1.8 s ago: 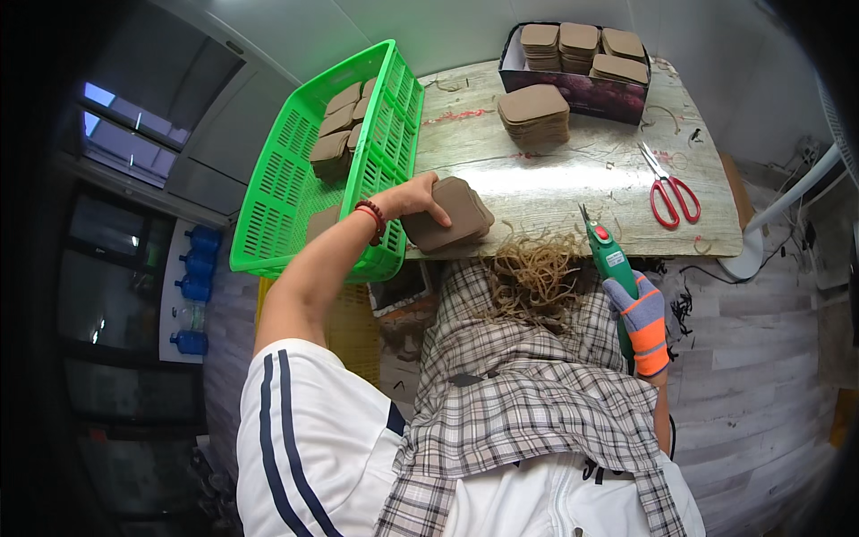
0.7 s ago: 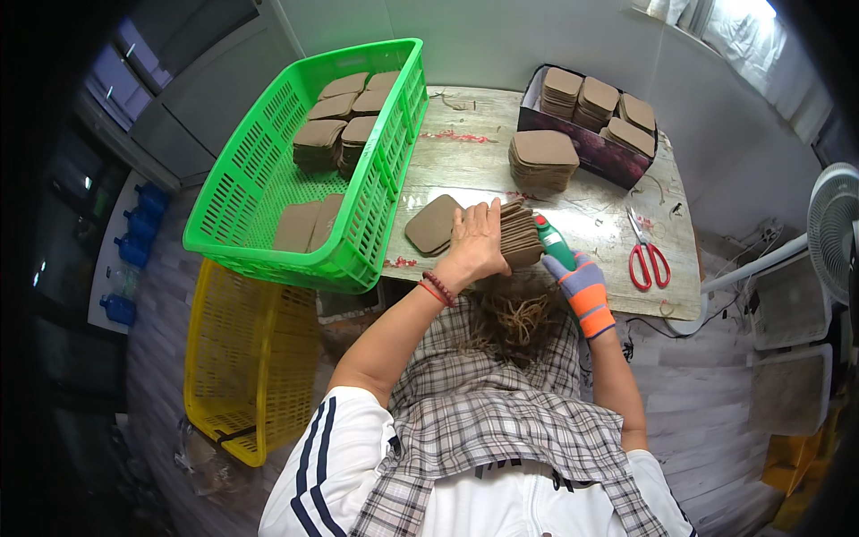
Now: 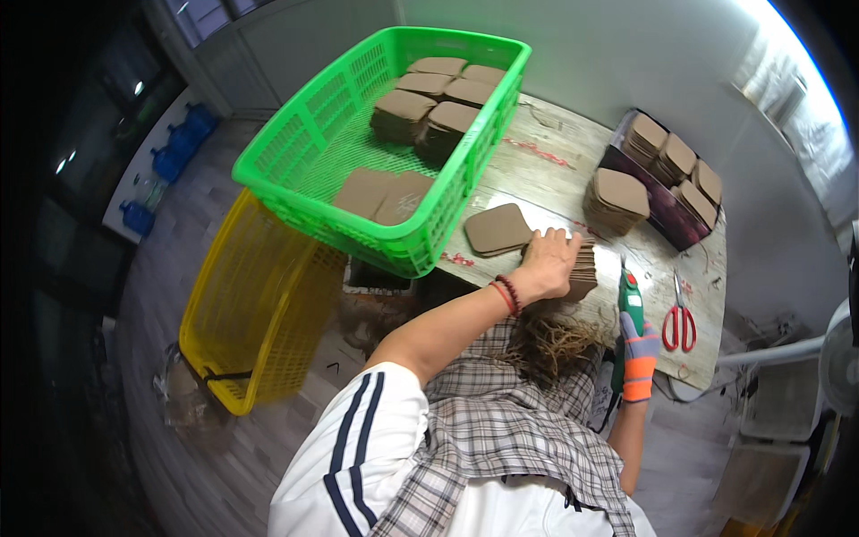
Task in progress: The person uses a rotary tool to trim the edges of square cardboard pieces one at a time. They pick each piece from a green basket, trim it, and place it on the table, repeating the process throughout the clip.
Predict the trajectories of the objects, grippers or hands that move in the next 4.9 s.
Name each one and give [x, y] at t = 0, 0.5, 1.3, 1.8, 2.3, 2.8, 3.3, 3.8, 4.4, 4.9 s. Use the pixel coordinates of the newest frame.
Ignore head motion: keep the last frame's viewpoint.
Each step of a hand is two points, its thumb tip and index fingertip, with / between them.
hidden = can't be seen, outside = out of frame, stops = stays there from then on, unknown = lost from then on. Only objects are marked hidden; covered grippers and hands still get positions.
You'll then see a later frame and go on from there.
green electric cutter: [631, 305] [644, 325] [637, 333] [639, 333] [637, 333] [631, 338] [628, 340] [632, 342] [634, 347] [637, 347]
thick stack of brown pieces: [573, 267] [373, 115] [311, 153] [325, 181] [325, 182] [325, 182] [325, 182] [325, 182] hidden hidden
thin stack of brown pieces: [497, 230] [497, 230] [497, 230] [497, 230] [497, 230] [511, 226] [513, 237] [339, 123] [326, 176] [331, 177]
left hand: [561, 270]/[572, 241] [372, 103]/[394, 89] [320, 142]/[319, 147] [330, 179]/[332, 190] [314, 160]/[314, 150] [492, 233]/[493, 208] [502, 231]/[506, 227] [325, 122]/[338, 110] [303, 180]/[287, 185] [315, 125]/[316, 127]
right hand: [626, 315]/[626, 324] [639, 336]/[639, 344] [635, 343]/[638, 353] [637, 342]/[640, 351] [631, 347]/[635, 354] [622, 358]/[627, 353] [620, 357]/[623, 354] [626, 360]/[627, 360] stops

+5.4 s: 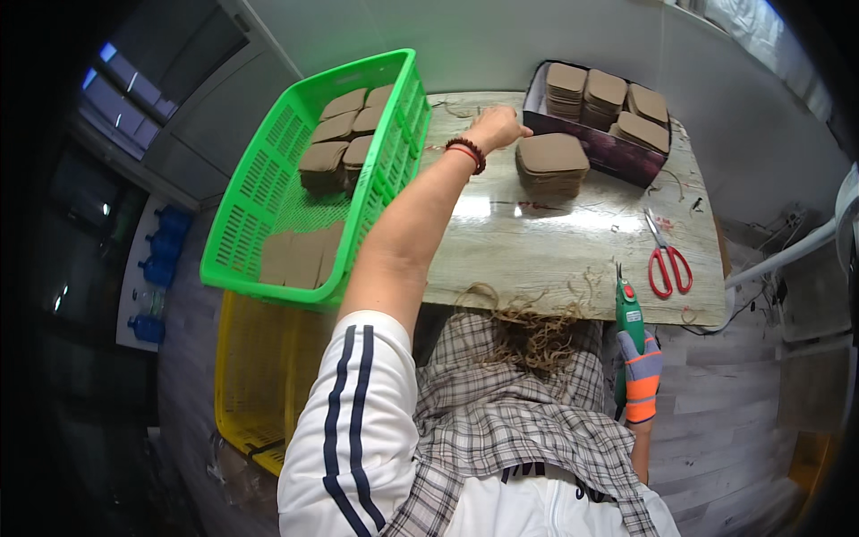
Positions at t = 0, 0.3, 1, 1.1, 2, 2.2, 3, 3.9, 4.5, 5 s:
green electric cutter: [628, 315] [638, 319] [622, 320] [621, 321] [616, 320] [618, 322] [638, 321] [604, 344] [575, 357] [562, 354]
tall stack of brown pieces: [552, 165] [557, 169] [550, 226] [546, 229] [537, 261] stops
brown rounded square piece: hidden hidden hidden hidden [552, 253] [566, 260] [580, 312] [536, 340] [479, 338] [489, 363]
left hand: [530, 133]/[512, 118] [563, 162]/[549, 145] [547, 225]/[529, 198] [547, 221]/[529, 192] [548, 224]/[545, 209] [557, 229]/[552, 214] [569, 280]/[567, 261] [523, 311]/[532, 295] [488, 286]/[491, 269] [509, 326]/[522, 305]
right hand: [623, 336]/[630, 331] [630, 339]/[636, 333] [617, 343]/[624, 335] [616, 347]/[623, 338] [606, 346]/[614, 331] [607, 348]/[617, 335] [630, 346]/[633, 335] [596, 371]/[605, 352] [574, 386]/[581, 367] [563, 382]/[569, 364]

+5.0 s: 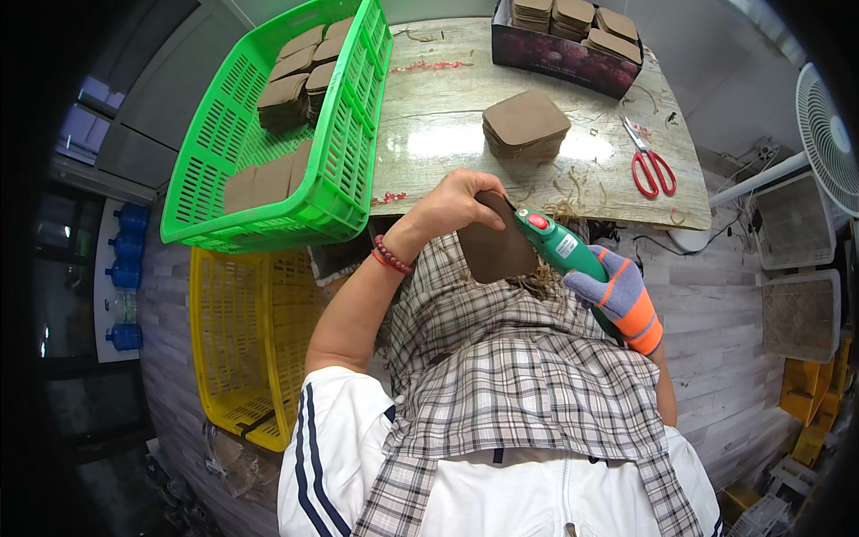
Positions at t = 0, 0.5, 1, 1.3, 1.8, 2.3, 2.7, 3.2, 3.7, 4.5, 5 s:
green electric cutter: [561, 250] [593, 234] [602, 237] [609, 229] [623, 216] [635, 214] [618, 231] [599, 236] [582, 249] [588, 244] [600, 239]
brown rounded square piece: [495, 239] [431, 151] [469, 144] [469, 144] [469, 144] [469, 144] [469, 144] [469, 144] [469, 144] hidden hidden
brown rounded square piece: [525, 117] [525, 117] [525, 117] [540, 98] [556, 100] [580, 159] [539, 164] [532, 212] [503, 188] [466, 154] [480, 137]
left hand: [498, 227]/[509, 204] [414, 153]/[403, 133] [515, 131]/[498, 101] [520, 114]/[503, 107] [550, 124]/[543, 112] [568, 183]/[565, 163] [509, 181]/[514, 160] [502, 217]/[510, 201] [478, 179]/[477, 163] [438, 151]/[439, 138] [511, 130]/[497, 102]
right hand: [568, 279]/[569, 262] [594, 259]/[596, 245] [601, 260]/[606, 248] [605, 255]/[611, 244] [617, 243]/[622, 235] [629, 241]/[632, 230] [617, 260]/[620, 247] [599, 266]/[601, 250] [588, 279]/[588, 263] [590, 273]/[591, 257] [600, 262]/[602, 255]

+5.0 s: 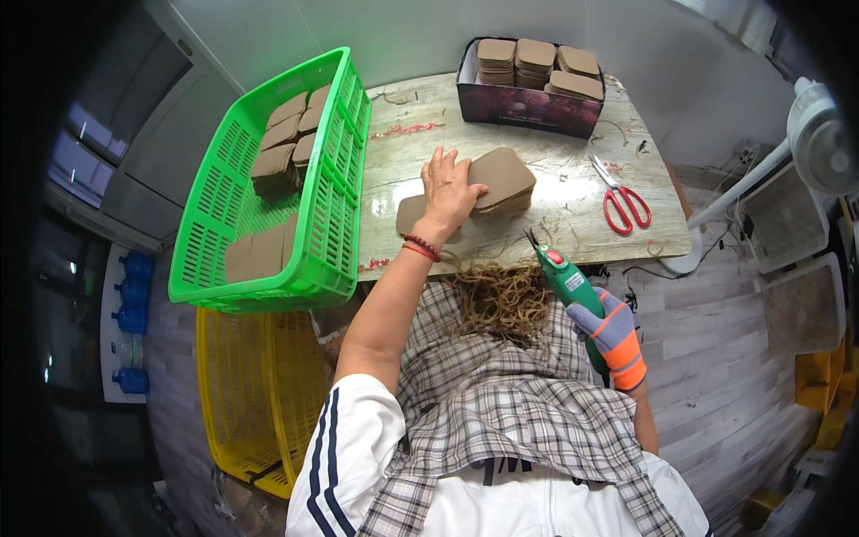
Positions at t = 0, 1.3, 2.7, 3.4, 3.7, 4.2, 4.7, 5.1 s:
green electric cutter: [570, 285] [604, 260] [560, 293] [551, 297] [548, 297] [574, 286] [581, 278] [591, 269]
brown rounded square piece: [499, 176] [541, 224] [464, 252] [487, 287] [479, 282] [425, 218] stops
brown rounded square piece: hidden [494, 177] [494, 177] [494, 177] [494, 177] [494, 177] [500, 160] [505, 171]
left hand: [482, 188]/[466, 162] [542, 245]/[536, 223] [453, 241]/[450, 225] [489, 276]/[494, 260] [477, 267]/[482, 250] [484, 190]/[468, 161] [501, 180]/[485, 165] [510, 191]/[501, 173]
right hand: [572, 307]/[575, 300] [601, 284]/[603, 277] [566, 322]/[565, 311] [556, 327]/[558, 309] [553, 324]/[555, 306] [573, 309]/[578, 297] [579, 301]/[583, 290] [588, 296]/[591, 290]

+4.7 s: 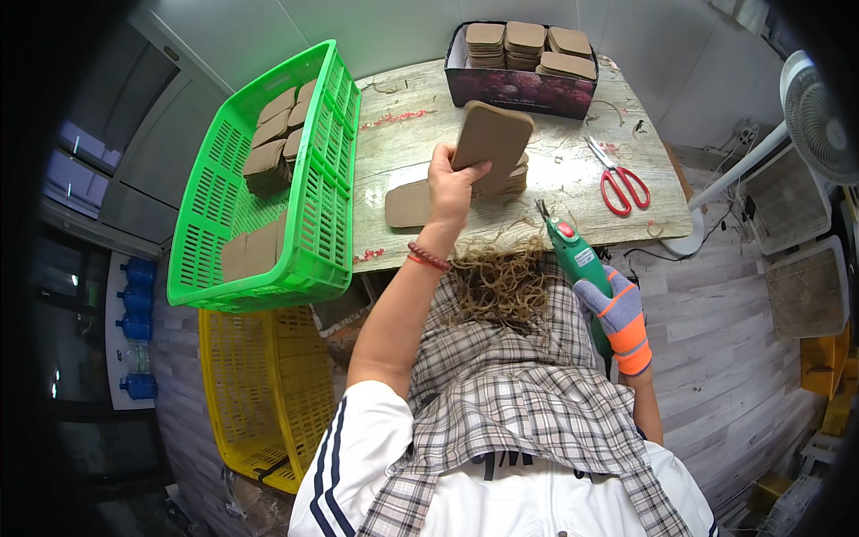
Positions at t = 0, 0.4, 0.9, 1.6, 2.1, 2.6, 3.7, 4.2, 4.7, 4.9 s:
green electric cutter: [580, 262] [589, 252] [600, 244] [566, 271] [559, 276] [547, 284] [574, 265] [585, 252] [599, 245] [602, 247]
brown rounded square piece: [491, 144] [496, 155] [531, 209] [485, 244] [457, 245] [471, 271] [414, 209] stops
brown rounded square piece: hidden hidden [484, 159] [484, 159] [484, 159] [484, 159] [495, 154] [490, 154] [531, 203] [528, 213]
left hand: [493, 164]/[476, 149] [503, 175]/[493, 157] [535, 228]/[531, 209] [472, 254]/[486, 229] [450, 235]/[446, 216] [480, 256]/[482, 239] [481, 167]/[464, 150] [498, 177]/[488, 160] [535, 222]/[531, 203] [526, 231]/[523, 210]
right hand: [579, 285]/[583, 274] [587, 280]/[590, 274] [598, 270]/[598, 268] [567, 300]/[574, 282] [564, 303]/[566, 290] [552, 313]/[554, 293] [574, 288]/[577, 279] [582, 281]/[586, 275] [598, 271]/[597, 265] [601, 274]/[601, 270]

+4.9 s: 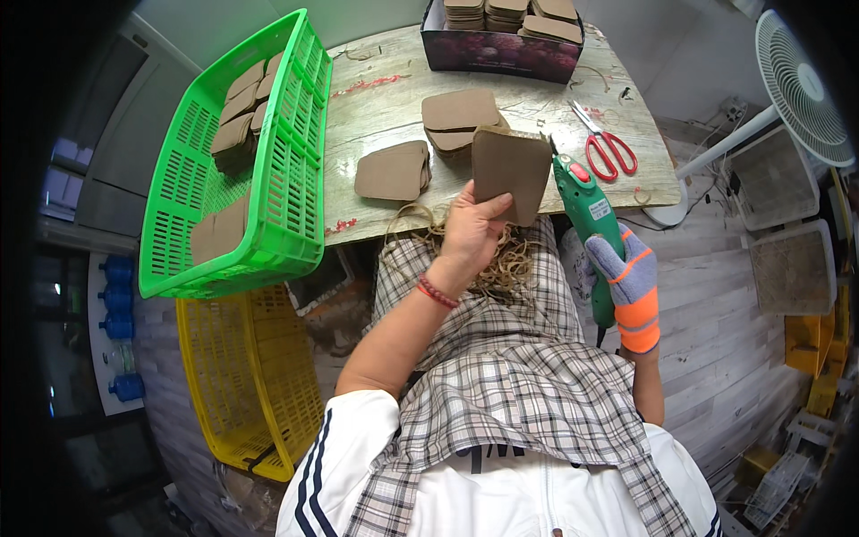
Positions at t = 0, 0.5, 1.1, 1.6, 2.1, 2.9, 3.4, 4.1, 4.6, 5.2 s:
green electric cutter: [591, 211] [565, 233] [548, 239] [536, 245] [553, 234] [563, 226] [570, 214] [588, 209] [560, 227] [547, 239]
brown rounded square piece: [510, 173] [472, 188] [435, 196] [462, 237] [386, 178] [395, 170] [395, 170] [395, 170] [395, 170] hidden
brown rounded square piece: [459, 109] [459, 109] [459, 109] [459, 109] [459, 109] [463, 98] [477, 114] [512, 175] [476, 190] [438, 196]
left hand: [507, 195]/[503, 172] [455, 204]/[467, 179] [429, 188]/[427, 169] [470, 224]/[475, 206] [379, 169]/[376, 155] [442, 110]/[427, 96] [479, 137]/[466, 119] [507, 192]/[500, 168] [458, 201]/[468, 179] [421, 192]/[426, 171]
right hand: [590, 239]/[589, 235] [567, 264]/[571, 249] [553, 271]/[555, 255] [541, 277]/[544, 258] [556, 262]/[560, 249] [562, 251]/[566, 242] [568, 244]/[573, 236] [588, 237]/[588, 236] [563, 258]/[567, 241] [554, 266]/[553, 256]

